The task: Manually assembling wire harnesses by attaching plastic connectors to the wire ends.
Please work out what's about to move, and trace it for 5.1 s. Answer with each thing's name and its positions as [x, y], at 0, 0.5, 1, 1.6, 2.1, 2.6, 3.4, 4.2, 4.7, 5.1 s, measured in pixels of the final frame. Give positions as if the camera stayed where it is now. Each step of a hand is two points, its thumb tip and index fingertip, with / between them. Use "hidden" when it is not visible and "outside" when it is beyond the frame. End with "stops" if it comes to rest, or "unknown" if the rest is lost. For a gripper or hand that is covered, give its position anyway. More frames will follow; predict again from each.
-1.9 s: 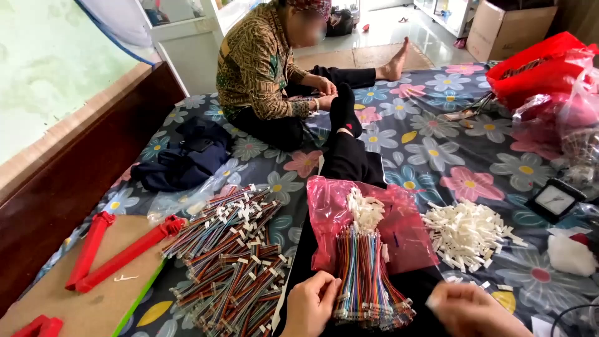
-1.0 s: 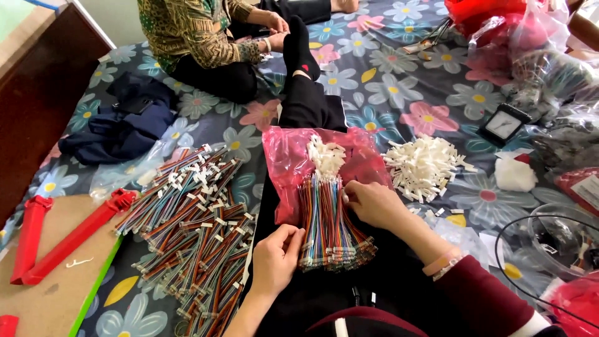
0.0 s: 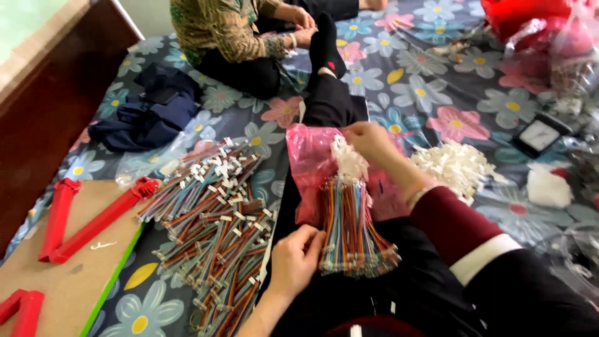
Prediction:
multicolored wire harness: hidden hidden hidden hidden hidden [342, 193] [336, 194] [320, 210] [339, 269] [337, 270]
handful of white plastic connectors: [344, 150] [342, 158] [366, 142] [376, 162] [387, 181] [402, 215] hidden hidden hidden hidden
left hand: [322, 234]/[319, 242] [324, 233]/[321, 241] [326, 229]/[323, 238] [391, 267]/[362, 241] [374, 244]/[356, 235] [328, 207]/[332, 200] [365, 230]/[372, 225] [317, 187]/[329, 189] [372, 240]/[371, 243] [372, 242]/[366, 253]
right hand: [348, 134]/[342, 135] [338, 143]/[351, 156] [369, 129]/[358, 126] [374, 124]/[369, 121] [392, 162]/[379, 159] [380, 186]/[369, 179] [357, 239]/[386, 268] [342, 258]/[340, 273] [364, 204]/[352, 221] [360, 217]/[351, 219]

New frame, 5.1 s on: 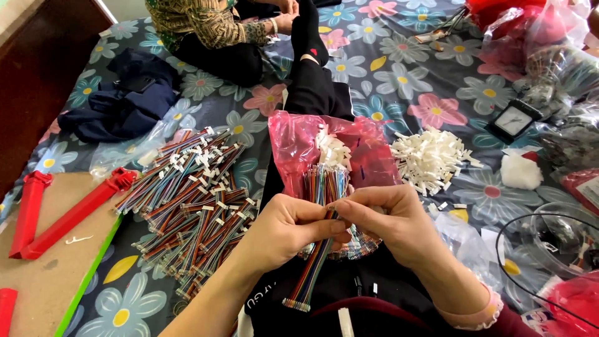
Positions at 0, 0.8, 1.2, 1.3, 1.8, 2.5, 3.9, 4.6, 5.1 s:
multicolored wire harness: [316, 256] [317, 256] [318, 256] [316, 253] [318, 259] [304, 248] [321, 243] [296, 259] [294, 259]
handful of white plastic connectors: hidden hidden hidden hidden hidden [368, 221] [360, 232] [385, 252] [383, 249]
white plastic connector: hidden hidden hidden hidden hidden hidden [330, 233] [347, 238] [344, 239]
left hand: [351, 227]/[344, 239] [346, 225]/[350, 227] [348, 223]/[350, 227] [347, 224]/[345, 235] [347, 227]/[352, 234] [335, 210]/[340, 210] [334, 245]/[340, 249] [339, 253]/[332, 264] [336, 252]/[332, 261]
right hand: [339, 204]/[331, 206] [345, 202]/[336, 210] [343, 199]/[337, 207] [341, 200]/[346, 226] [347, 198]/[326, 210] [361, 197]/[331, 194] [335, 238]/[329, 230] [352, 243]/[341, 237] [349, 243]/[338, 237]

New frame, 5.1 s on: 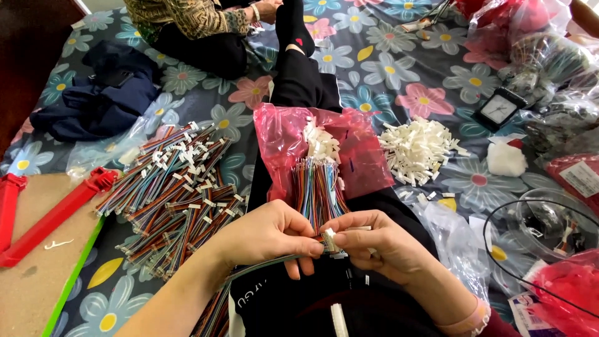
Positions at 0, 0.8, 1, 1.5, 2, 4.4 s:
handful of white plastic connectors: [369, 245] [359, 228] [360, 229] [357, 232] [353, 235] hidden
left hand: [321, 251]/[318, 260] [317, 248]/[316, 255] [318, 248]/[318, 256] [319, 245]/[322, 257] [317, 244]/[307, 262] [274, 223]/[273, 202]
right hand: [336, 240]/[324, 234] [329, 237]/[326, 229] [332, 237]/[331, 232] [326, 236]/[325, 228] [323, 235]/[323, 236] unknown

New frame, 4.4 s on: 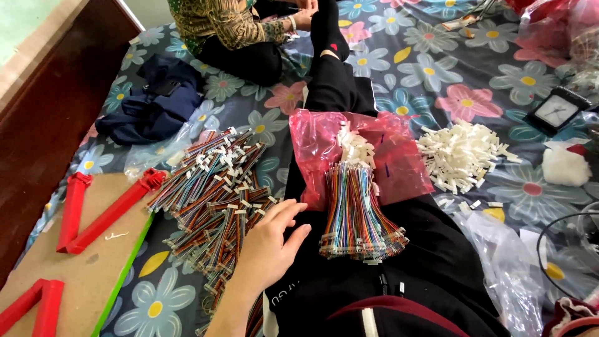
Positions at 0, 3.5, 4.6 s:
left hand: [307, 228]/[306, 208] [331, 238]/[323, 228] [339, 234]/[334, 248]

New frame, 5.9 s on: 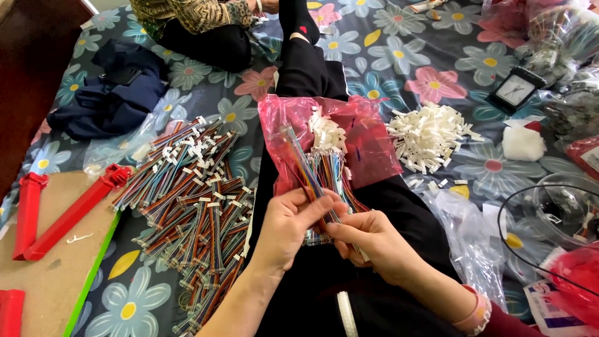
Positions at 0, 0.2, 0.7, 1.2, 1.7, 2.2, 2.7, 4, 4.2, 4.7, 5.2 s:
multicolored wire harness: [308, 182] [311, 182] [304, 188] [304, 230] [309, 251] [306, 250] [303, 254] [301, 253] [300, 252] [300, 254] [300, 259]
handful of white plastic connectors: hidden hidden hidden hidden [372, 225] [370, 225] [364, 234] [366, 233] [364, 235] stops
left hand: [330, 198]/[337, 198] [323, 196]/[335, 191] [314, 186]/[325, 192] [326, 193]/[332, 196] [343, 220]/[347, 222] [340, 221]/[342, 223] [335, 227]/[342, 229] [328, 223]/[336, 225] [327, 220]/[335, 219] [327, 226]/[336, 224] [332, 227]/[338, 233]
right hand: [328, 224]/[345, 256] [328, 224]/[345, 254] [325, 234]/[324, 253] [336, 214]/[328, 227] [333, 190]/[336, 209] [337, 190]/[333, 206] [330, 194]/[321, 215] [333, 193]/[356, 223] [333, 193]/[344, 228] [329, 199]/[350, 229] [319, 213]/[312, 215]

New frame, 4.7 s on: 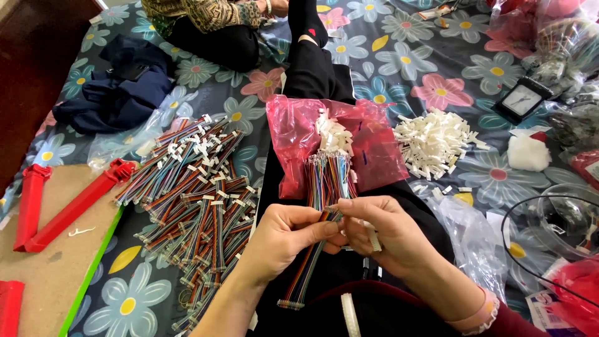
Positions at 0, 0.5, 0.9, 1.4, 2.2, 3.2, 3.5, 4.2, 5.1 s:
multicolored wire harness: [310, 256] [310, 261] [308, 255] [311, 242] [301, 257] [296, 260] [292, 257] stops
handful of white plastic connectors: [373, 239] [369, 239] [366, 239] [362, 239] [368, 239] [371, 228] [385, 247] [371, 225] [370, 227]
white plastic connector: hidden hidden hidden hidden [337, 214] [336, 226] [341, 228] [338, 229] [338, 232]
left hand: [338, 229]/[346, 228] [343, 231]/[348, 237] [342, 221]/[344, 235] [335, 208]/[339, 225] [337, 228]/[344, 236] [335, 244]/[335, 256] [332, 245]/[328, 258] [328, 249]/[328, 254] [326, 250]/[327, 255]
right hand: [340, 202]/[360, 233] [330, 216]/[322, 218] [331, 206]/[325, 222] [340, 190]/[323, 195] [344, 217]/[327, 202] [341, 234]/[337, 232] [347, 235]/[338, 230] [346, 236]/[339, 230] [342, 238]/[341, 236]

